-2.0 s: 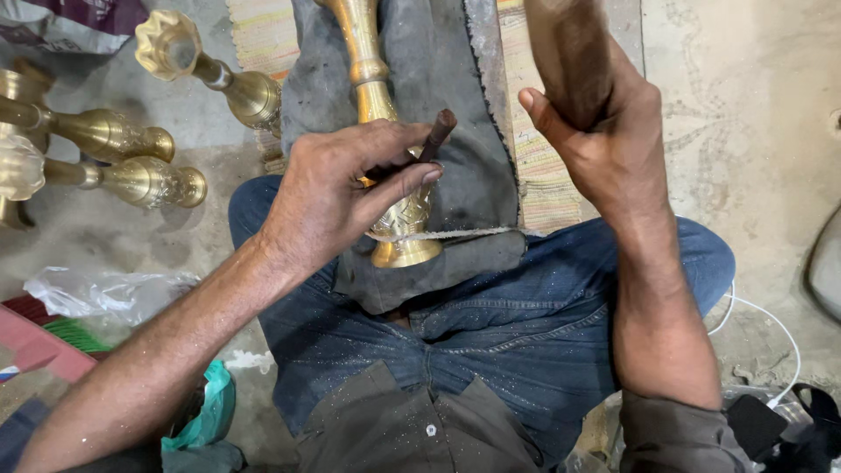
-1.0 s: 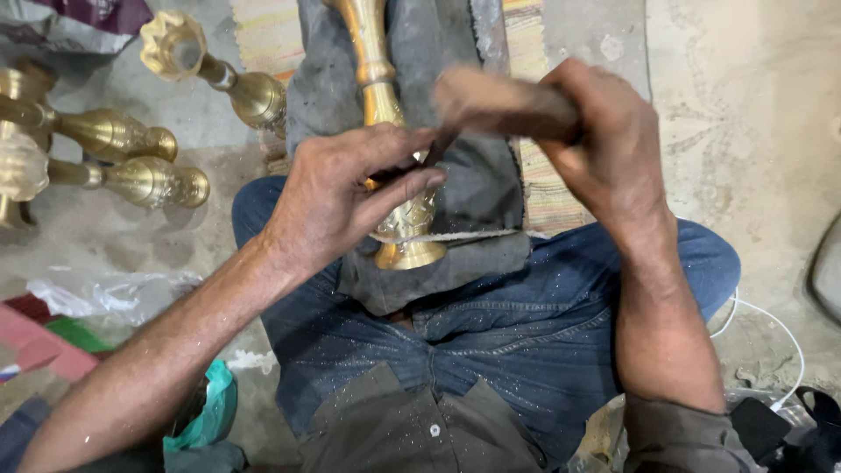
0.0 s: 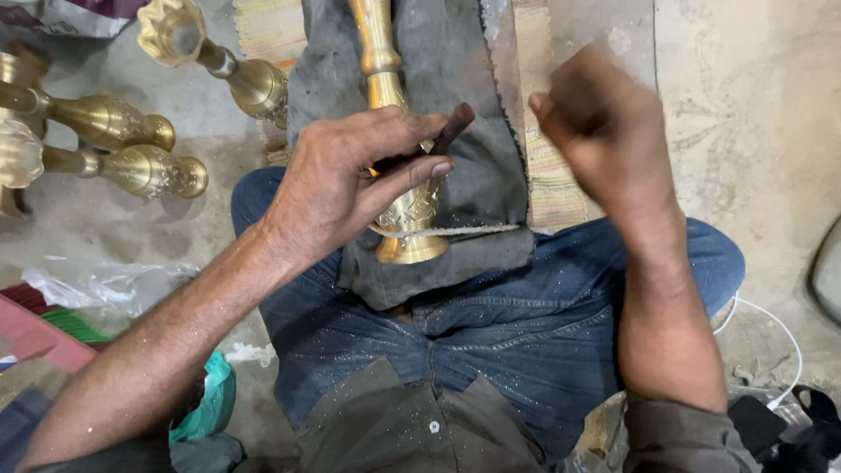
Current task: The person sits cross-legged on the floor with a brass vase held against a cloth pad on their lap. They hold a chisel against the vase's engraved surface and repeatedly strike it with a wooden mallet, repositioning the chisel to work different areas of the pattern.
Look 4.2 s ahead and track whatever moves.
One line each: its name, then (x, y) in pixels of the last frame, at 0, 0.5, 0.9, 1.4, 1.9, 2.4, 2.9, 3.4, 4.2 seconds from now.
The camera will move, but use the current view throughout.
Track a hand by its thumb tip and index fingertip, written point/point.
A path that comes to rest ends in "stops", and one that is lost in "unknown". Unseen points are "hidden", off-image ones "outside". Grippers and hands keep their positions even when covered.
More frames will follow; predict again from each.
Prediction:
dark metal chisel: (442, 143) (441, 140) (443, 140) (441, 141) (441, 141) (444, 145) (417, 106) (424, 128) (431, 136)
wooden block mallet: (586, 76) (527, 99) (594, 76) (530, 101) (545, 87) (630, 61) (585, 35) (503, 36) (590, 22)
left hand: (441, 175)/(447, 130) (445, 175)/(451, 130) (443, 173)/(449, 124) (442, 173)/(447, 128) (436, 174)/(450, 128) (440, 174)/(452, 126) (419, 142)/(434, 92) (423, 160)/(428, 114) (425, 171)/(434, 119)
right hand: (535, 104)/(560, 101) (548, 96)/(574, 91) (546, 97)/(570, 88) (561, 96)/(579, 91) (553, 96)/(575, 84) (557, 94)/(580, 93) (591, 62)/(601, 39) (523, 68)/(533, 24) (514, 64)/(545, 50)

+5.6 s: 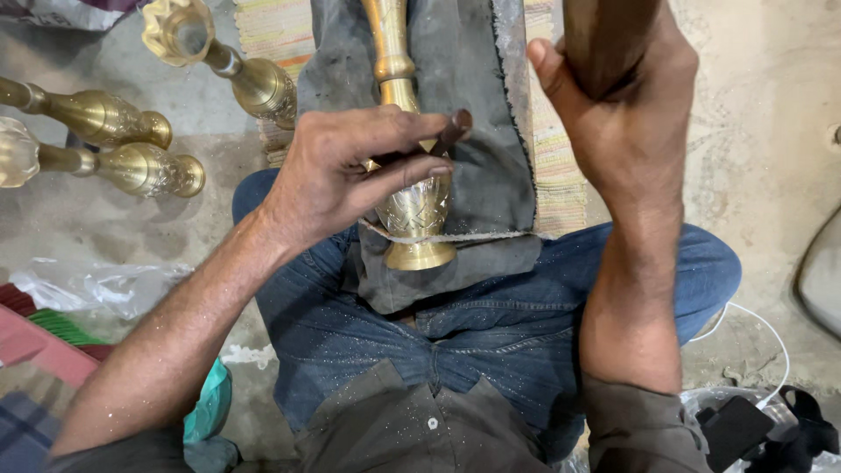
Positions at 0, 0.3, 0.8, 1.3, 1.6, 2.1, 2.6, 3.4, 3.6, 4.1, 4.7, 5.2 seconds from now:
dark metal chisel: (442, 146) (438, 134) (441, 132) (443, 129) (444, 127) (443, 125) (447, 121) (427, 105) (431, 120) stops
wooden block mallet: (608, 39) (646, 33) (607, 41) (611, 44) (520, 66) (509, 63) (562, 35) outside (502, 12) (523, 13) (498, 55) (483, 58)
left hand: (435, 174)/(444, 128) (436, 167)/(446, 120) (438, 164)/(451, 114) (436, 161)/(453, 119) (440, 153)/(460, 103) (443, 148)/(463, 109) (441, 149)/(461, 106) (429, 137)/(438, 94) (432, 146)/(440, 108) (431, 151)/(440, 109) (433, 147)/(440, 113) (433, 146)/(445, 115)
right hand: (540, 65)/(566, 47) (553, 38)/(579, 45) (530, 60)/(558, 82) (532, 70)/(556, 77) (527, 79)/(556, 70) (542, 60)/(568, 39) (527, 58)/(562, 55) (546, 15)/outside (526, 37)/outside (513, 53)/(537, 34) (507, 79)/(523, 47) (520, 74)/(535, 45)

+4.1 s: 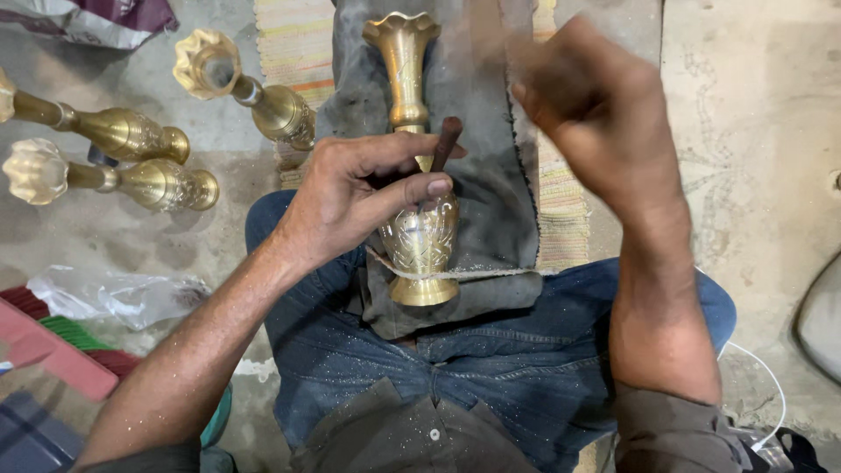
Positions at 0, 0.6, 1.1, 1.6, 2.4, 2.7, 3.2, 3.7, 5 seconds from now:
dark metal chisel: (439, 162) (440, 157) (440, 158) (441, 154) (441, 158) (443, 153) (443, 155) (345, 101) (425, 132)
wooden block mallet: (532, 63) (507, 99) (493, 100) (501, 91) (500, 98) (538, 65) (491, 95) (516, 97) (466, 49)
left hand: (439, 188)/(449, 148) (441, 185)/(450, 152) (441, 184)/(454, 154) (441, 182)/(454, 149) (440, 180)/(456, 147) (437, 178)/(458, 141) (436, 182)/(455, 147) (353, 110)/(355, 75) (438, 152)/(425, 118)
right hand: (522, 99)/(545, 83) (515, 121)/(532, 94) (527, 117)/(543, 91) (532, 107)/(548, 77) (521, 110)/(543, 89) (513, 110)/(539, 86) (514, 113)/(538, 79) (489, 169)/(516, 120) (493, 81)/(498, 40)

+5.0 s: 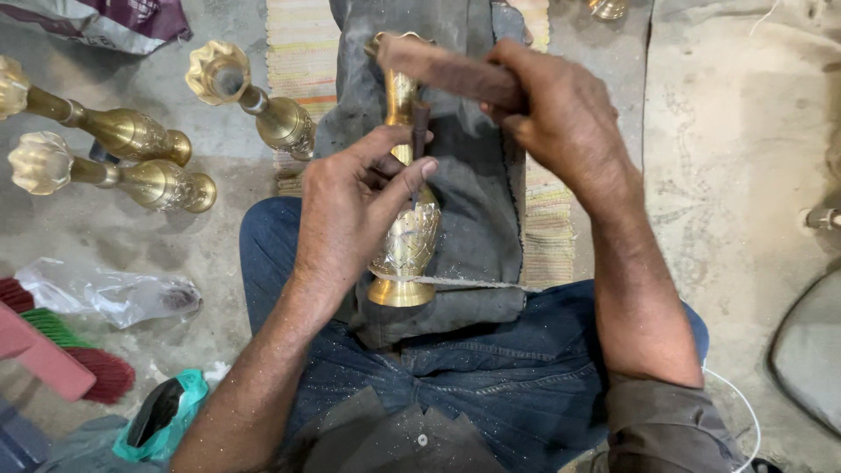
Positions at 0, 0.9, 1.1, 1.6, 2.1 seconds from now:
wooden block mallet: (463, 76) (485, 64) (487, 85) (488, 68) (477, 89)
right hand: (486, 106)/(492, 69) (496, 120)/(505, 91) (496, 124)/(497, 87) (489, 119)/(493, 72) (495, 127)/(505, 97)

